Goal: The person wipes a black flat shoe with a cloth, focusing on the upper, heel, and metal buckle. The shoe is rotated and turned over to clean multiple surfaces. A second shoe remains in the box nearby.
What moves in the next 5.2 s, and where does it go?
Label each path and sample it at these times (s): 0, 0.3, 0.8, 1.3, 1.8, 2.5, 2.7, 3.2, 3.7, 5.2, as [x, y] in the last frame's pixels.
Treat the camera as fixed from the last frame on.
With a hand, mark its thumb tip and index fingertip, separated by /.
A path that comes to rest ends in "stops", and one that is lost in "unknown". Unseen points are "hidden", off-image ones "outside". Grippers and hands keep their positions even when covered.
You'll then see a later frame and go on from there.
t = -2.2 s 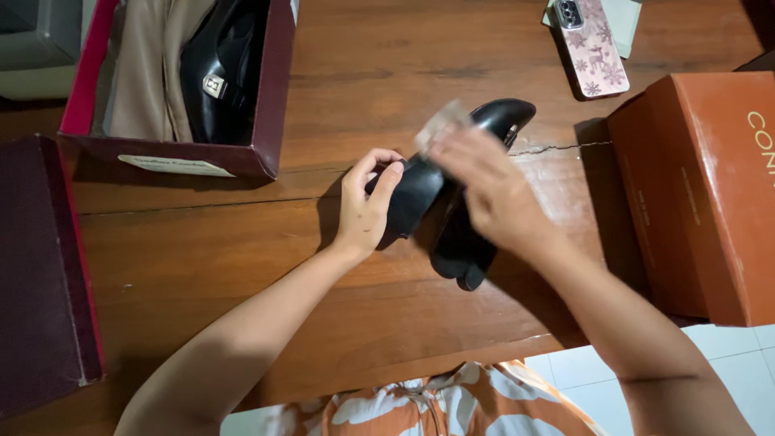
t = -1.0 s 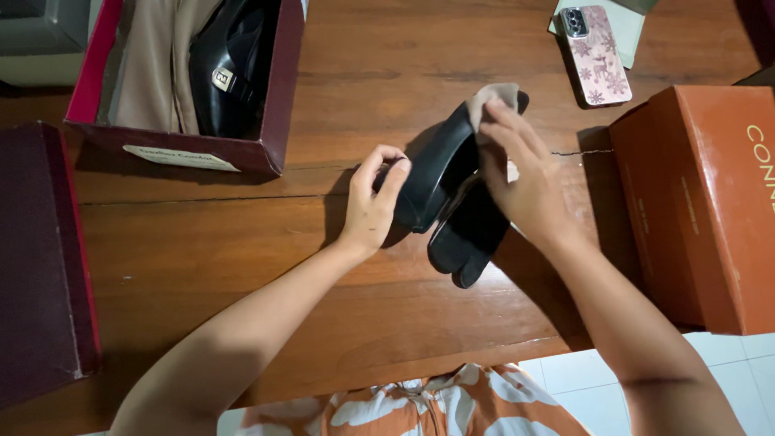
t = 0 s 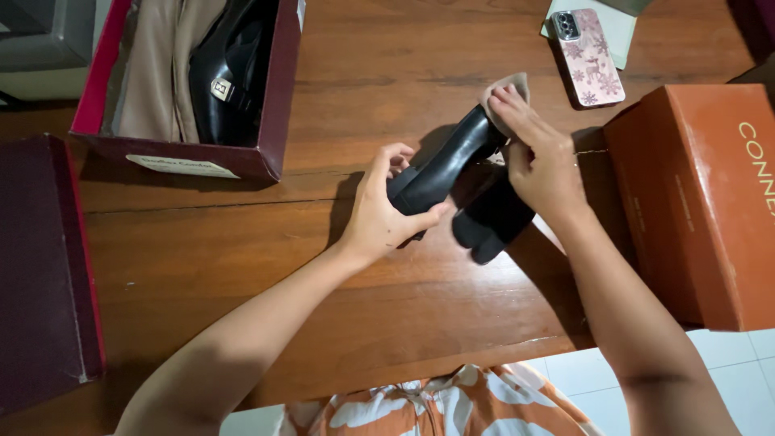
black flat shoe with metal buckle: [453, 157] [463, 130] [428, 149] [443, 144] [460, 121] [435, 125] [423, 138] [444, 144] [409, 172] [432, 137]
beige and black sock-like cloth: [499, 194] [459, 241] [472, 219] [477, 201] [456, 230] [443, 180] [466, 211] [450, 253] [439, 237] [414, 208]
left hand: [443, 209]/[410, 153] [434, 200]/[407, 160] [427, 198]/[406, 146] [427, 211]/[417, 146] [428, 213]/[413, 147] [414, 185]/[397, 191] [386, 140]/[373, 183] [368, 137]/[360, 181] [393, 153]/[362, 196] [378, 137]/[358, 179]
right hand: [523, 140]/[494, 97] [467, 190]/[421, 169] [475, 160]/[444, 136] [492, 140]/[467, 114] [474, 173]/[432, 152] [459, 184]/[435, 166] [479, 169]/[458, 146] [440, 197]/[410, 186] [452, 195]/[423, 164] [448, 189]/[410, 170]

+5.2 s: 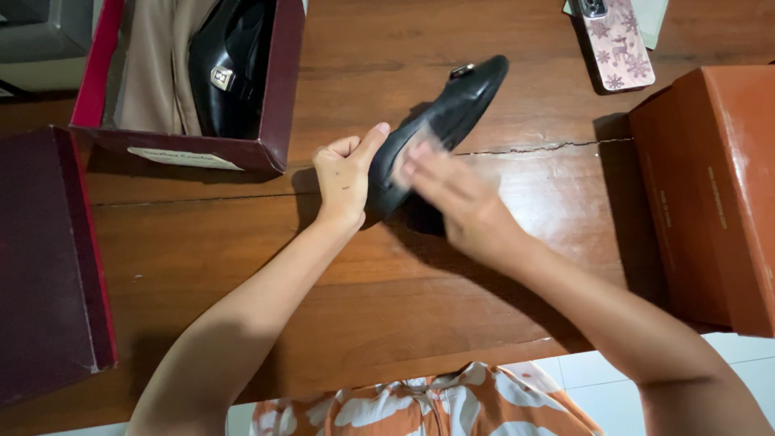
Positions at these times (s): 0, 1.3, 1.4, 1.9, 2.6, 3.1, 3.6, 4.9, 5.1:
black flat shoe with metal buckle: [438, 125] [448, 125] [428, 140] [433, 144] [424, 139] [450, 134] [449, 132] [440, 142] [461, 127]
beige and black sock-like cloth: [419, 200] [415, 173] [464, 176] [479, 167] [448, 164] [494, 166] [491, 166] [474, 178] [435, 204]
left hand: [382, 125]/[361, 169] [387, 134]/[361, 176] [383, 131]/[363, 176] [393, 134]/[357, 175] [427, 172]/[396, 146] [430, 170]/[398, 153] [428, 168]/[402, 152] [429, 172]/[405, 153] [424, 190]/[411, 159]
right hand: [455, 180]/[414, 161] [449, 181]/[416, 167] [496, 143]/[462, 112] [523, 134]/[482, 90] [463, 163]/[443, 144] [517, 114]/[508, 80] [515, 112]/[511, 86] [507, 141]/[480, 112] [454, 176]/[432, 164]

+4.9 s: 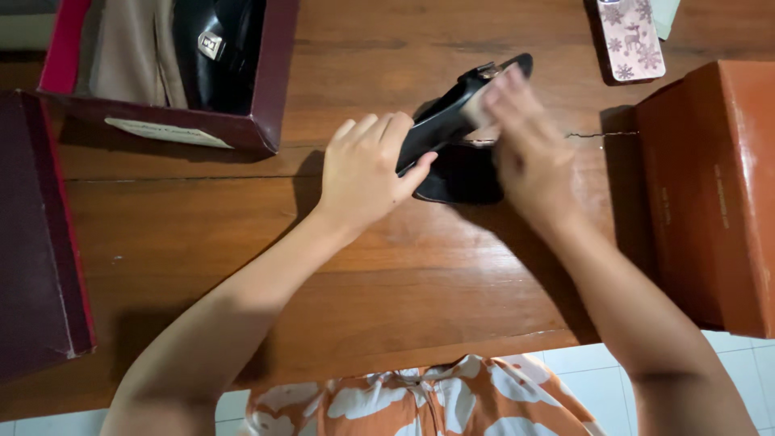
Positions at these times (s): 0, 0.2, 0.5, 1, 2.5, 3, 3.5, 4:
black flat shoe with metal buckle: [443, 124] [466, 109] [439, 141] [433, 115] stops
beige and black sock-like cloth: [477, 163] [436, 189] [479, 167] [425, 209] [440, 202] [450, 185] [456, 176] [469, 165]
left hand: [430, 156]/[406, 134] [424, 174]/[412, 141] [388, 209]/[379, 184] [402, 102]/[399, 134] [385, 113]/[389, 143] [382, 110]/[379, 152] stops
right hand: [513, 125]/[487, 92] [457, 160]/[435, 147] [514, 127]/[493, 110] [454, 182]/[428, 176] [435, 171]/[427, 163] [455, 149]/[441, 142] [475, 145]/[452, 130] [495, 127]/[473, 115]

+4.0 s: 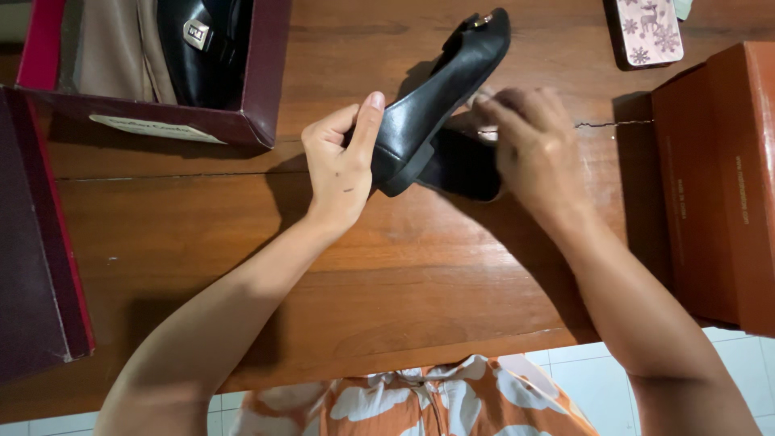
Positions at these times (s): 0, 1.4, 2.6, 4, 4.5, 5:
black flat shoe with metal buckle: [434, 102] [441, 91] [369, 161] [420, 187] [426, 168] [436, 164]
beige and black sock-like cloth: [472, 155] [568, 160] [404, 161] [487, 226] [480, 205] [481, 188]
left hand: [377, 98]/[376, 143] [436, 118]/[429, 104] [293, 124]/[345, 123] [422, 231]/[398, 178] [408, 207]/[393, 181] [417, 216]/[399, 183]
right hand: [501, 115]/[479, 102] [615, 126]/[606, 68] [439, 196]/[414, 176] [470, 164]/[430, 149] [497, 151]/[458, 118] [501, 141]/[465, 106]

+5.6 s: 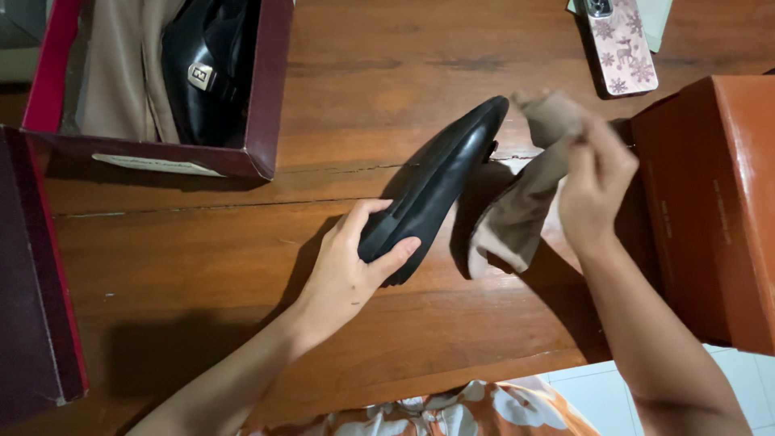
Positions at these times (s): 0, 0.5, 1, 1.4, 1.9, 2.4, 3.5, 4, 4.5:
black flat shoe with metal buckle: [436, 184] [435, 169] [425, 173] [420, 188] [426, 171] [417, 177] [422, 188] [420, 194] [425, 171]
beige and black sock-like cloth: [528, 194] [473, 271] [472, 278] [479, 257] [464, 286] [462, 267] [470, 235] [466, 233] [454, 291]
right hand: [566, 143]/[552, 112] [456, 233]/[424, 211] [448, 226]/[417, 212] [470, 194]/[435, 185] [448, 223]/[409, 218] [457, 213]/[415, 202] [477, 180]/[443, 159] [477, 181]/[442, 160] [446, 226]/[406, 216]

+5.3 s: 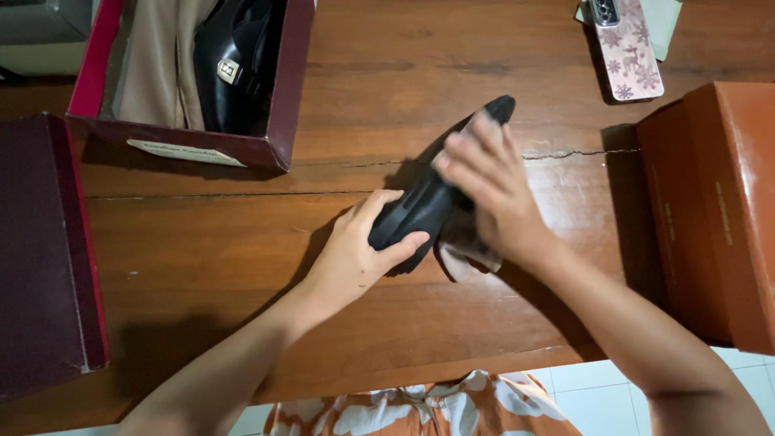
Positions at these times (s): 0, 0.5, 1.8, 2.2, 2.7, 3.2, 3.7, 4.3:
black flat shoe with metal buckle: [431, 191] [435, 186] [437, 162] [429, 186] [428, 186] [422, 189] [417, 189] [424, 187]
beige and black sock-like cloth: [463, 230] [465, 229] [451, 256] [464, 230] [461, 232] [459, 241] [452, 250] [455, 239]
right hand: [474, 183]/[437, 165] [483, 175]/[446, 154] [454, 226]/[414, 209] [483, 181]/[446, 161] [472, 178]/[442, 165] [464, 187]/[433, 174] [458, 195]/[422, 184] [475, 185]/[438, 165]

